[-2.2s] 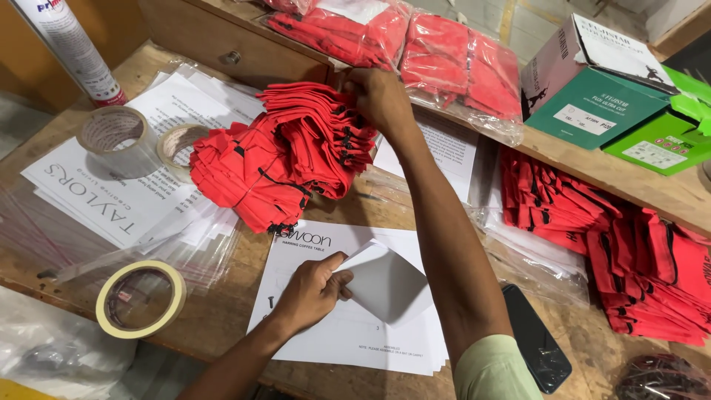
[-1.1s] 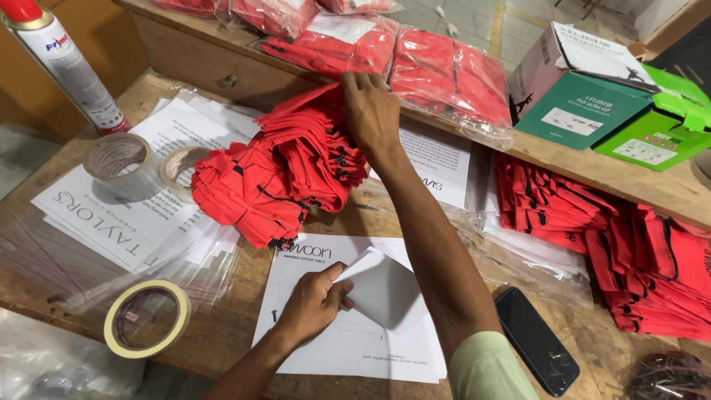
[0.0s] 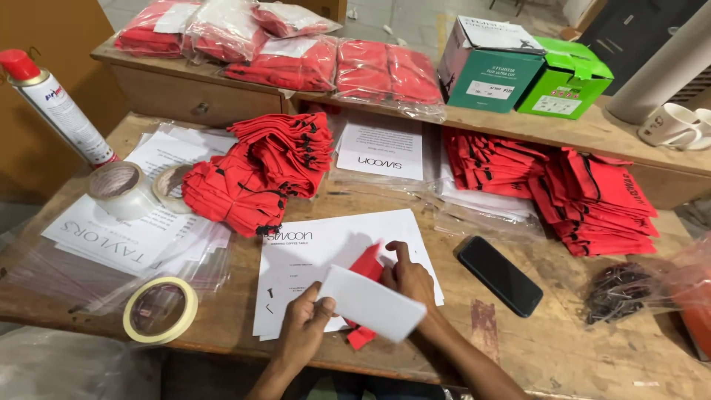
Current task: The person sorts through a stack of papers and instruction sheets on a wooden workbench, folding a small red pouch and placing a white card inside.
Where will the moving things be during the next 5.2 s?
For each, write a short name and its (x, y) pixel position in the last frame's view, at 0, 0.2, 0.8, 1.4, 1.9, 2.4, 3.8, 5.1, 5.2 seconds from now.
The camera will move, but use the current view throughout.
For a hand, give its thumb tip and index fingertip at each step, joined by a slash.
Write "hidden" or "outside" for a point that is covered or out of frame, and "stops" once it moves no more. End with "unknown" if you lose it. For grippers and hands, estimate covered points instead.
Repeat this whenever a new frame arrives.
folded white paper: (372, 302) (398, 315) (384, 267) (386, 234) (402, 231) (392, 233) stops
red HARDWARE pouch: (364, 272) (352, 267) (346, 283) (344, 263) (347, 260) (341, 266) (349, 254) stops
left hand: (332, 295)/(340, 284) (351, 293)/(356, 275) (351, 268)/(352, 262) (389, 292)/(372, 252) (397, 279)/(395, 260) (391, 267)/(389, 257) (360, 284)/(356, 278) (364, 298)/(366, 272) (366, 297)/(367, 273)
right hand: (386, 267)/(391, 247) (385, 264)/(390, 255) (444, 239)/(394, 245) (402, 247)/(394, 252) (417, 244)/(445, 214) (398, 257)/(385, 255) (392, 252)/(387, 258) stops

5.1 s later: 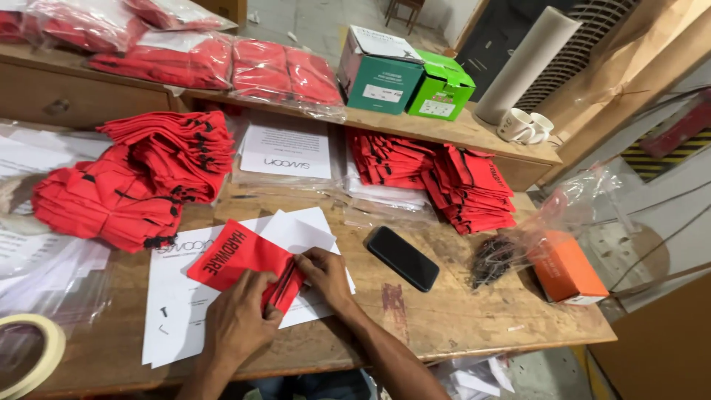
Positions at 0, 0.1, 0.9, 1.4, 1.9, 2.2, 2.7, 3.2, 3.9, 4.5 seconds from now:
folded white paper: (293, 236) (293, 236) (342, 227) (325, 272) (330, 286) (333, 283) (351, 282) (349, 284) (343, 289) (318, 283)
left hand: (269, 306)/(269, 279) (272, 305)/(271, 279) (281, 281)/(272, 281) (281, 271)/(273, 271) (292, 276)/(279, 273) (290, 286)/(282, 275) (292, 280)/(282, 280) (289, 281)/(279, 276) (283, 269)/(270, 270) (274, 265)/(268, 266)
right hand: (299, 257)/(295, 264) (302, 255)/(297, 261) (331, 262)/(331, 247) (322, 301)/(318, 291) (330, 310)/(325, 301) (339, 301)/(338, 285) (355, 303)/(358, 284) (354, 306)/(356, 287) (346, 311)/(349, 290) (323, 307)/(319, 286)

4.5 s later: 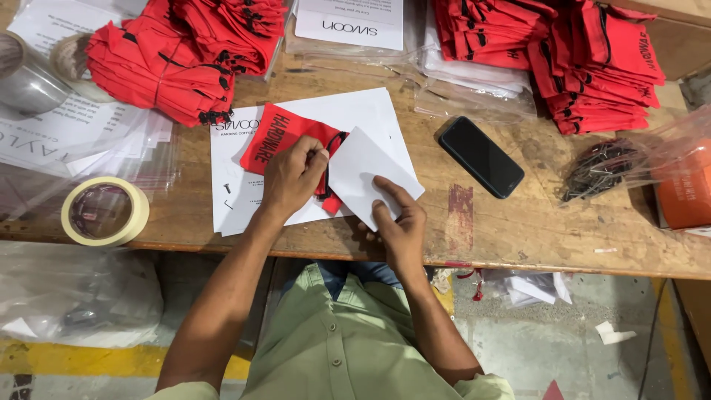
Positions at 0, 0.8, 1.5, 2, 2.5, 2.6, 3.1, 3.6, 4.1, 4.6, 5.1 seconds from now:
folded white paper: (372, 178) (362, 189) (360, 190) (360, 176) (356, 177) (364, 176) (351, 180) hidden hidden hidden hidden
red HARDWARE pouch: (293, 152) (305, 146) (305, 145) (310, 140) (297, 150) (306, 142) (312, 139) (323, 153) (319, 158) (330, 151) (492, 80)
left hand: (326, 153)/(319, 153) (342, 143)/(351, 135) (335, 175)/(339, 164) (335, 183)/(337, 168) (343, 163)/(345, 149) (351, 166)/(356, 153) (333, 176)/(336, 161) (353, 188)/(358, 175) (334, 201)/(332, 164) (328, 203)/(339, 181) (331, 202)/(343, 198)
right hand: (375, 203)/(373, 181) (369, 213)/(357, 196) (363, 201)/(356, 193) (359, 190)/(351, 186) (353, 198)/(343, 194) (354, 193)/(346, 189) (353, 189)/(355, 164) (365, 184)/(388, 156) (353, 185)/(369, 158) (354, 172)/(360, 176) (493, 110)/(503, 93)

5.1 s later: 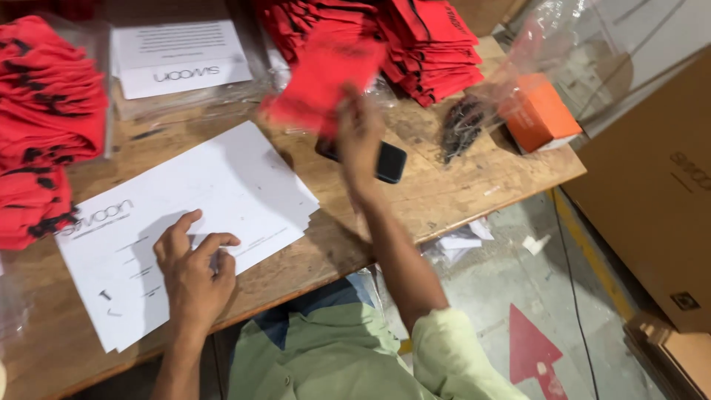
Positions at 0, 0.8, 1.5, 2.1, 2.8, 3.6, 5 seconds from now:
red HARDWARE pouch: (322, 83) (430, 39) (427, 20) stops
Swoon coffee table instruction sheet: (187, 231) (187, 231) (187, 231) (191, 231) (188, 236) (201, 216) (203, 209)
Swoon printed care sheet: (180, 56) (180, 56) (180, 56) (180, 56) (180, 56) (180, 56) (157, 42)
left hand: (224, 257)/(234, 247) (220, 253)/(229, 241) (279, 273)/(247, 227) (270, 260)/(241, 230) (206, 241)/(197, 223) (217, 239)/(213, 225) (215, 237)/(212, 222)
right hand: (343, 105)/(345, 86) (427, 14)/(452, 17) (292, 201)/(288, 175) (298, 225)/(294, 216) (298, 217)/(296, 197) (225, 132)/(204, 108) (204, 49)/(194, 36)

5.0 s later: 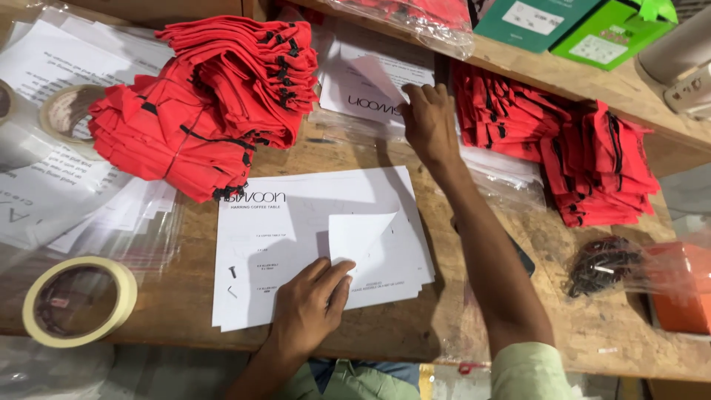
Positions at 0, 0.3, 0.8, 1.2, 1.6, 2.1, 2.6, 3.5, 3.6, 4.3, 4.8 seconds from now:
Swoon coffee table instruction sheet: (344, 244) (338, 241) (315, 221) (336, 247) (375, 280) (383, 294) (374, 301) (374, 304) (375, 302) (342, 254) (329, 268)
Swoon printed care sheet: (375, 83) (388, 138) (423, 281) (408, 292) (450, 292) (385, 297) (374, 301) (375, 305) (375, 303) (355, 240) (328, 271)
left hand: (347, 280)/(351, 264) (332, 274)/(335, 253) (316, 275)/(306, 247) (355, 306)/(367, 300) (401, 340)/(416, 334) (320, 242)/(284, 188) (313, 245)/(321, 220) (313, 248)/(322, 221) (308, 243)/(315, 214) (277, 212)/(278, 186) (269, 206)/(280, 195)
right hand: (407, 103)/(406, 91) (448, 192)/(441, 185) (485, 314)/(493, 309) (456, 311)/(457, 291) (464, 294)/(448, 279) (460, 296)/(459, 284) (438, 338)/(473, 285) (419, 375)/(461, 312) (443, 364)/(483, 305) (386, 304)/(371, 262) (348, 332)/(326, 307)

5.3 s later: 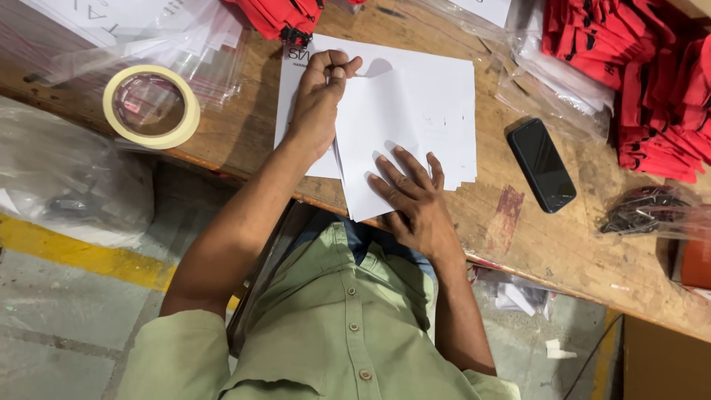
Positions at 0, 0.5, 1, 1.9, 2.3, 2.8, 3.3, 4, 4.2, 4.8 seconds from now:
Swoon coffee table instruction sheet: (375, 144) (378, 144) (384, 145) (396, 143) (389, 137) (421, 91) (405, 99) (392, 97) stops
Swoon printed care sheet: (375, 144) (378, 144) (384, 145) (396, 143) (389, 137) (421, 91) (405, 99) (392, 97) stops
left hand: (342, 70)/(349, 62) (348, 83)/(356, 62) (344, 91)/(357, 56) (345, 87)/(358, 56) (361, 77)/(349, 27) (401, 158)/(406, 150) (386, 147)/(377, 122) (380, 140)/(383, 121) (380, 140)/(384, 121) (379, 139)/(382, 114)
right hand: (392, 211)/(369, 176) (373, 223)/(365, 177) (381, 165)/(403, 132) (415, 225)/(441, 182) (429, 139)/(434, 153) (441, 123)/(443, 125) (419, 150)/(410, 117) (413, 149)/(390, 123) (415, 155)/(390, 120) (398, 143)/(383, 112)

